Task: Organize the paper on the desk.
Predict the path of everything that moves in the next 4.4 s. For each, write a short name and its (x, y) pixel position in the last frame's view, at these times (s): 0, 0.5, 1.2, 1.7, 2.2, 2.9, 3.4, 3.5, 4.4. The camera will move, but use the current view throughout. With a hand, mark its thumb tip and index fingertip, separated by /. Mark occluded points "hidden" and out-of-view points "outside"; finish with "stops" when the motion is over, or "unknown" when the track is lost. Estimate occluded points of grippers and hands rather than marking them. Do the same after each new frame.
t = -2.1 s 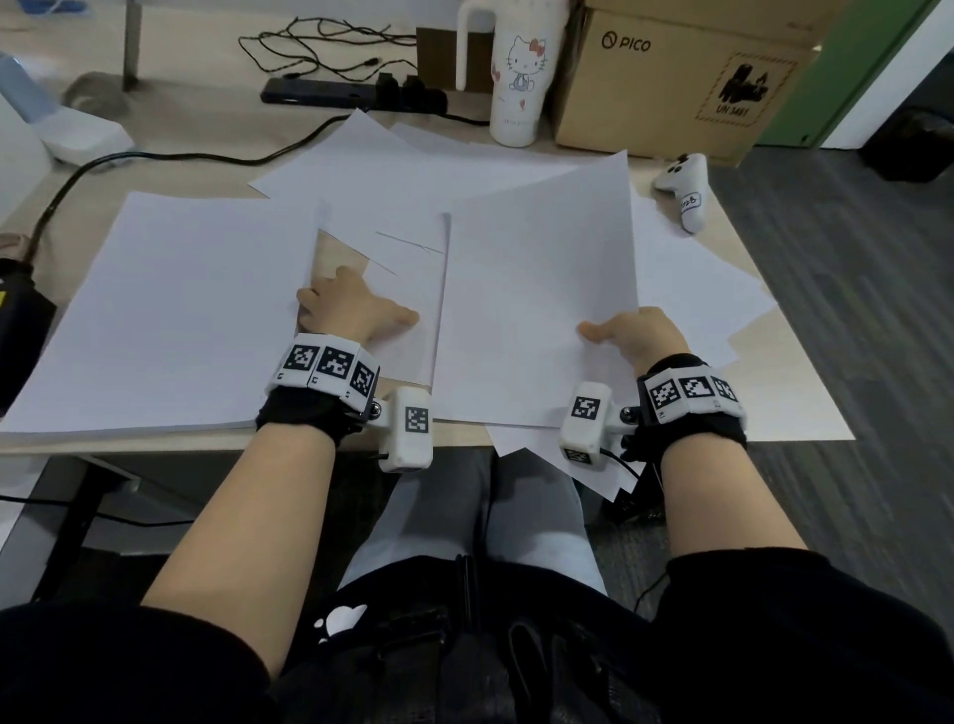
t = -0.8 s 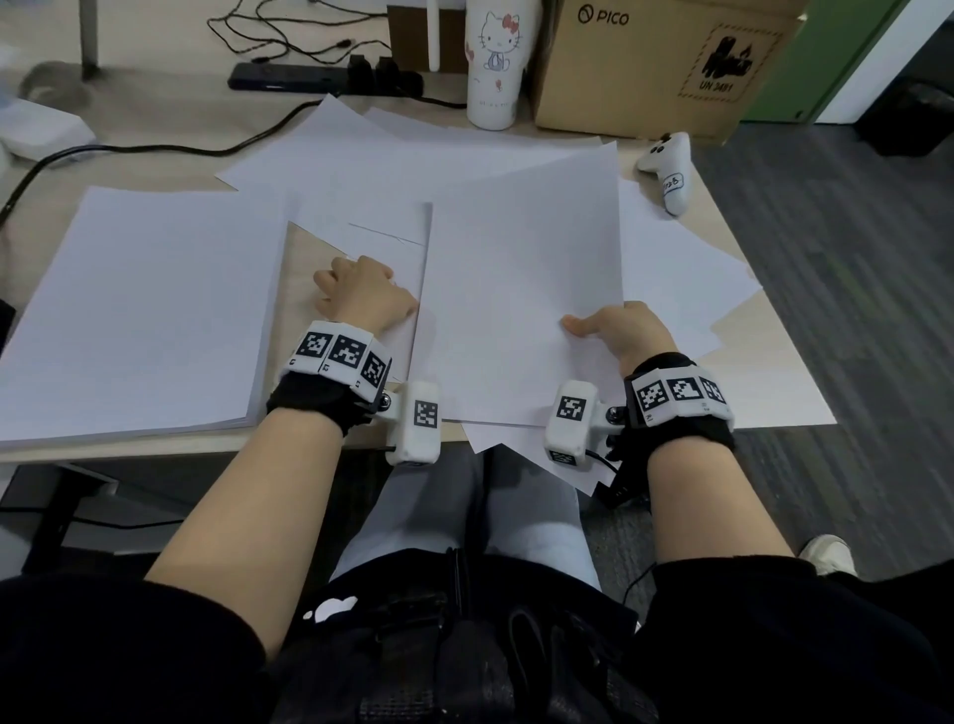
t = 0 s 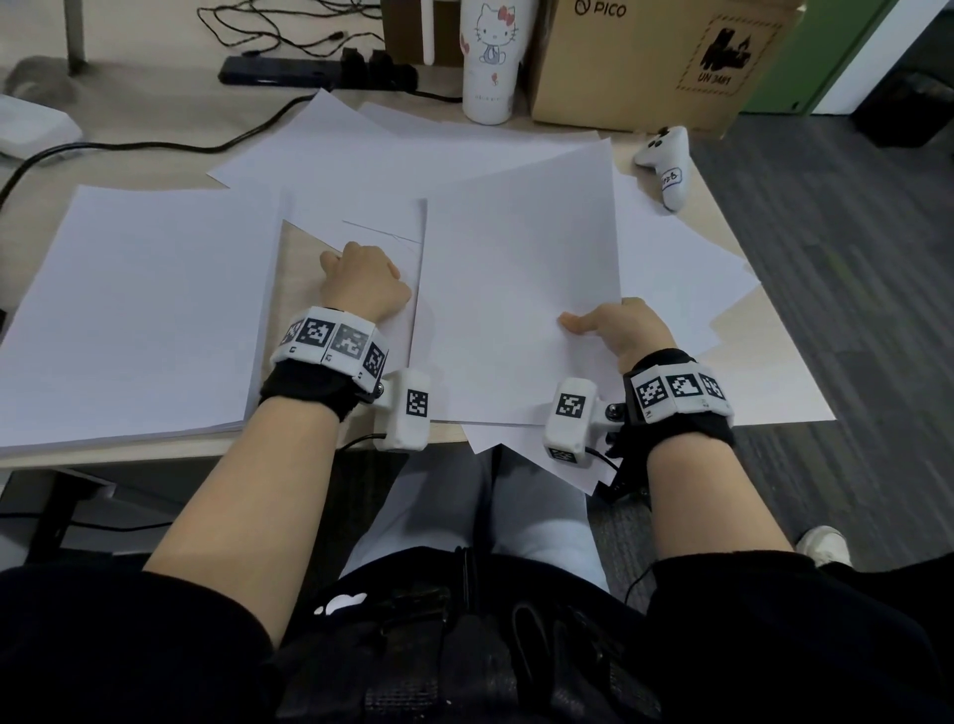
stack of white paper sheets: (517, 288) (523, 291) (529, 271) (536, 262) (534, 250) (500, 280) (520, 262) (519, 255) (474, 225)
left hand: (390, 288)/(392, 278) (411, 288)/(418, 300) (300, 234)/(305, 238) (347, 264)/(328, 244) (327, 271)/(327, 261) (386, 308)/(385, 298) (292, 281)/(320, 266) (301, 282)/(320, 269) (389, 260)/(374, 267)
right hand: (562, 320)/(597, 314) (568, 312)/(605, 312) (577, 297)/(605, 299) (583, 305)/(598, 299) (569, 275)/(592, 287) (551, 297)/(575, 278) (593, 313)/(596, 285) (590, 310)/(590, 285) (552, 230)/(543, 225)

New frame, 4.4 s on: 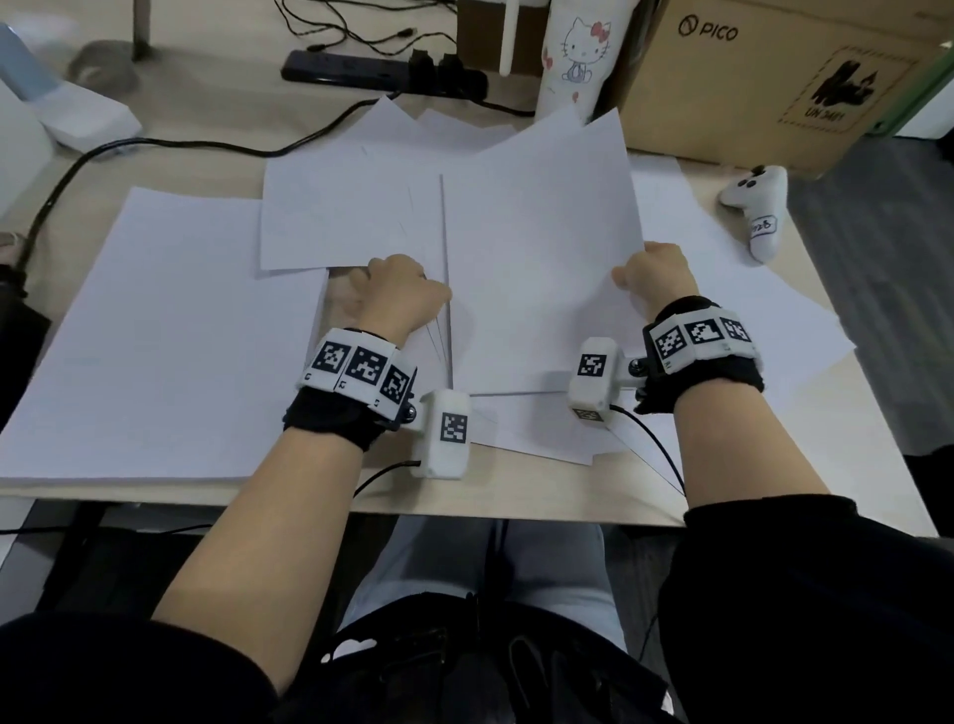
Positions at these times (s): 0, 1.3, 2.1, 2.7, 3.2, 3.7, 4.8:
stack of white paper sheets: (541, 266) (593, 207) (615, 183) (590, 153) (570, 132) (557, 138) (572, 173)
left hand: (446, 298)/(430, 305) (473, 274)/(475, 210) (414, 13)/(428, 54) (522, 164)/(487, 108) (453, 89)/(446, 56) (447, 54)/(367, 17) (460, 189)/(438, 167)
right hand: (626, 277)/(615, 268) (645, 282)/(653, 265) (675, 231)/(700, 199) (658, 172)/(681, 165) (653, 161)/(674, 130) (632, 175)/(682, 118) (597, 282)/(614, 249)

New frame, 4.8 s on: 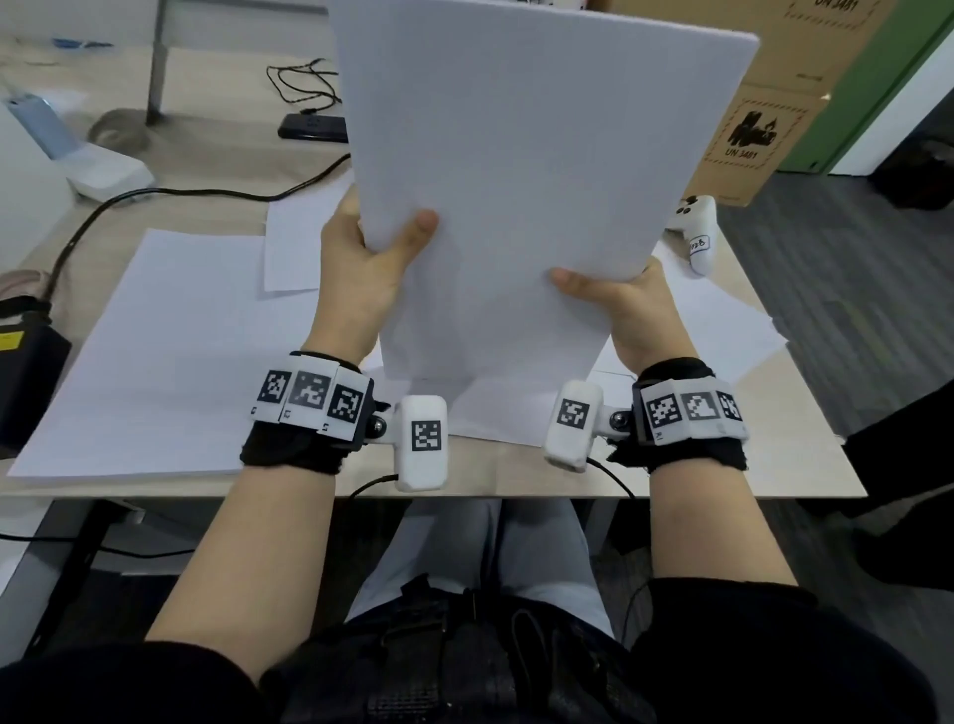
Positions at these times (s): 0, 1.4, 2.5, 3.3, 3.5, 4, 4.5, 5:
stack of white paper sheets: (522, 194) (513, 257) (517, 329) (507, 329) (505, 336) (515, 233) (563, 231) (550, 232)
white paper sheet: (298, 239) (350, 215) (425, 198) (493, 316) hidden hidden hidden hidden
left hand: (434, 209)/(416, 193) (386, 250)/(375, 243) (375, 241)/(376, 198) (404, 324)/(450, 291) (421, 314)/(432, 263) (417, 249)/(423, 239) (452, 206)/(457, 193) (413, 206)/(439, 225)
right hand: (550, 281)/(561, 253) (551, 291)/(575, 289) (564, 310)/(578, 318) (571, 343)/(570, 340) (572, 363)/(559, 333) (588, 310)/(590, 261) (599, 296)/(600, 275) (579, 305)/(591, 276)

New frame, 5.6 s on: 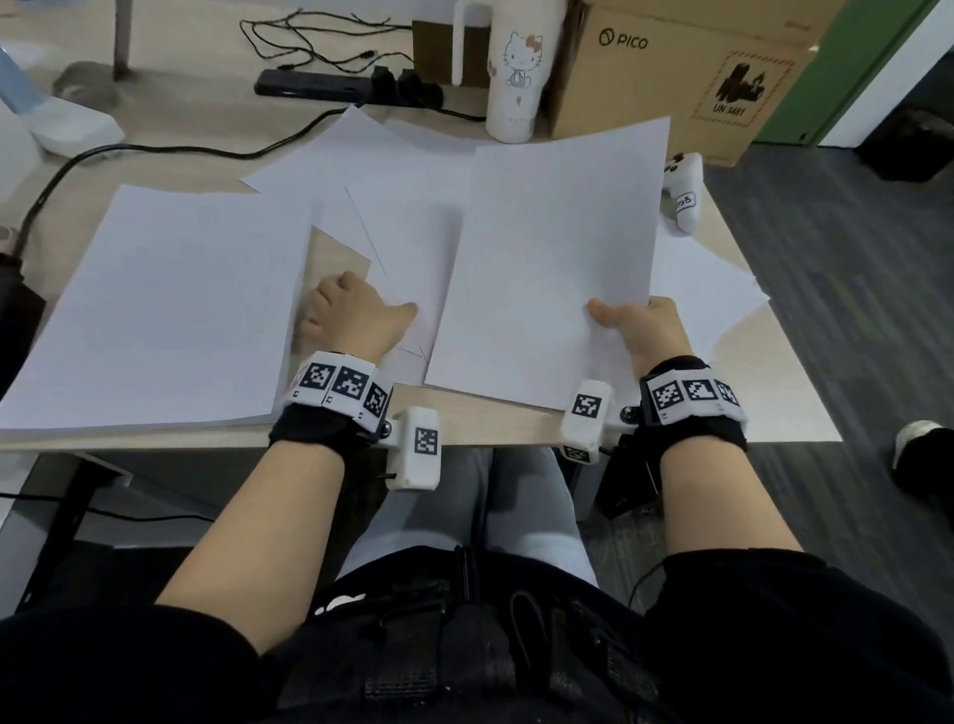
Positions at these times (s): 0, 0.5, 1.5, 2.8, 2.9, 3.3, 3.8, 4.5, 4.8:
stack of white paper sheets: (549, 269) (543, 290) (542, 287) (538, 177) (535, 176) (548, 142) (523, 131) stops
left hand: (408, 307)/(347, 281) (418, 295)/(368, 281) (419, 289)/(407, 271) (374, 223)/(344, 219) (383, 223)/(359, 223) (368, 198)/(367, 176) (331, 120)/(358, 130) (321, 86)/(324, 72) (334, 107)/(336, 82)
right hand: (585, 305)/(595, 302) (584, 309)/(614, 313) (585, 310)/(610, 311) (569, 247)/(570, 247) (564, 246)/(566, 242) (585, 225)/(595, 213) (577, 207)/(586, 197) (597, 180)/(600, 170) (592, 188)/(602, 173)

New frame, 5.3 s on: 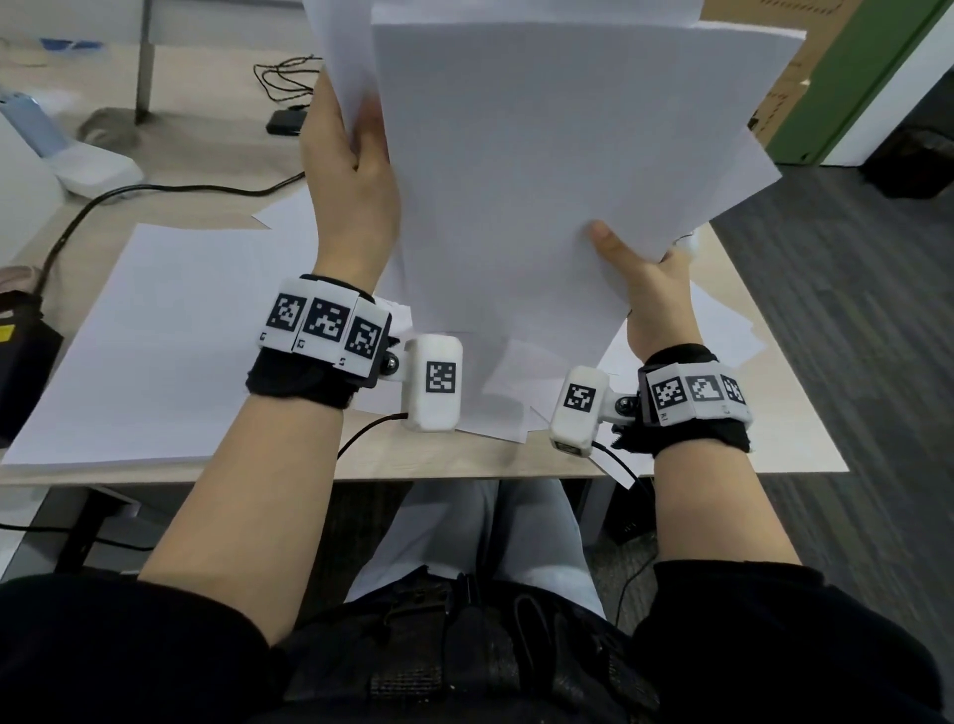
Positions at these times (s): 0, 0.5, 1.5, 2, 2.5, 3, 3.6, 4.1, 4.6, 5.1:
stack of white paper sheets: (544, 179) (543, 177) (536, 174) (537, 182) (534, 191) (532, 196) (533, 216) (546, 302) (533, 304) (511, 256)
white paper sheet: hidden hidden hidden hidden hidden hidden (379, 224) (379, 224) (389, 206) (392, 196)
left hand: (378, 114)/(381, 73) (438, 179)/(439, 178) (460, 178)/(437, 159) (437, 181)/(445, 192) (435, 202)/(447, 218) (433, 209)/(439, 223) (396, 293)/(363, 294) (417, 326)/(371, 314) (422, 293)/(359, 274) (414, 287)/(377, 261)
right hand: (591, 231)/(605, 213) (582, 230)/(598, 208) (575, 237)/(589, 215) (568, 247)/(581, 224) (561, 265)/(569, 245) (559, 261)/(569, 243) (566, 288)/(576, 286) (587, 338)/(622, 337) (578, 334)/(617, 331) (558, 284)/(599, 280)

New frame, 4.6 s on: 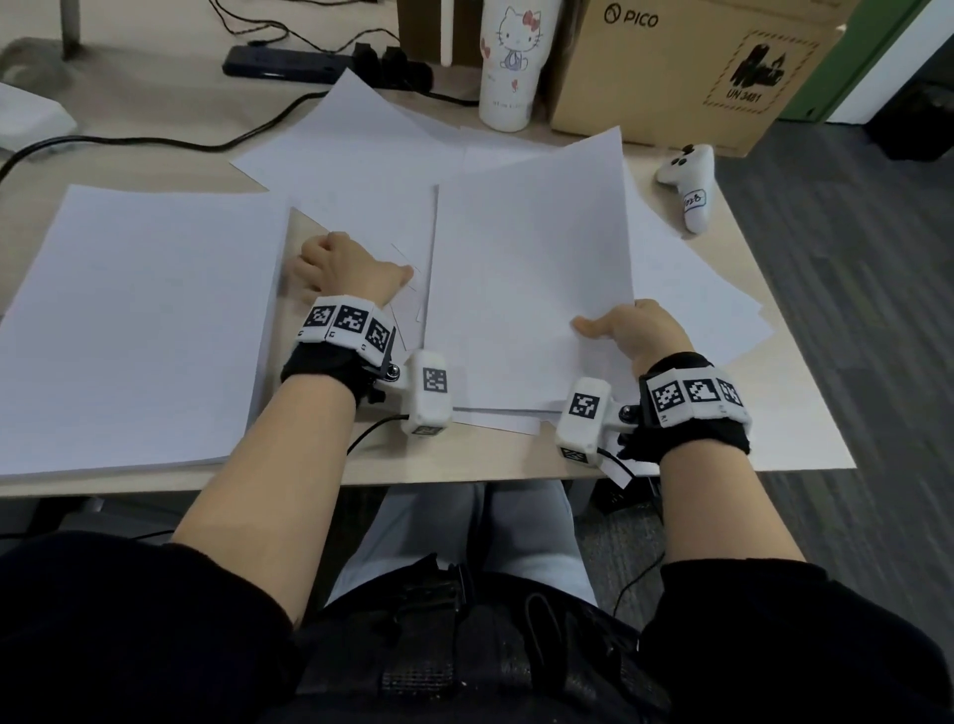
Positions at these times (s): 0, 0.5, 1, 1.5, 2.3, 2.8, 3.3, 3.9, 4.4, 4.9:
stack of white paper sheets: (529, 284) (506, 228) (509, 229) (505, 249) (489, 265) (532, 161) (578, 201) (564, 205) (302, 217) (119, 285)
white paper sheet: (365, 172) (369, 159) (377, 135) (321, 99) (485, 271) hidden hidden hidden hidden hidden
left hand: (407, 271)/(335, 247) (397, 262)/(356, 231) (368, 192)/(376, 212) (288, 82)/(299, 70) (406, 296)/(398, 263) (394, 205)/(384, 169) (448, 270)/(446, 234) (407, 254)/(444, 272) (142, 278)/(165, 291) outside
right hand: (579, 319)/(620, 314) (558, 261)/(602, 257) (552, 264)/(591, 264) (551, 283)/(588, 278) (551, 318)/(547, 278) (605, 258)/(611, 222) (607, 295)/(615, 278) (593, 292)/(604, 279) (385, 256)/(379, 248) (242, 306)/(227, 278)

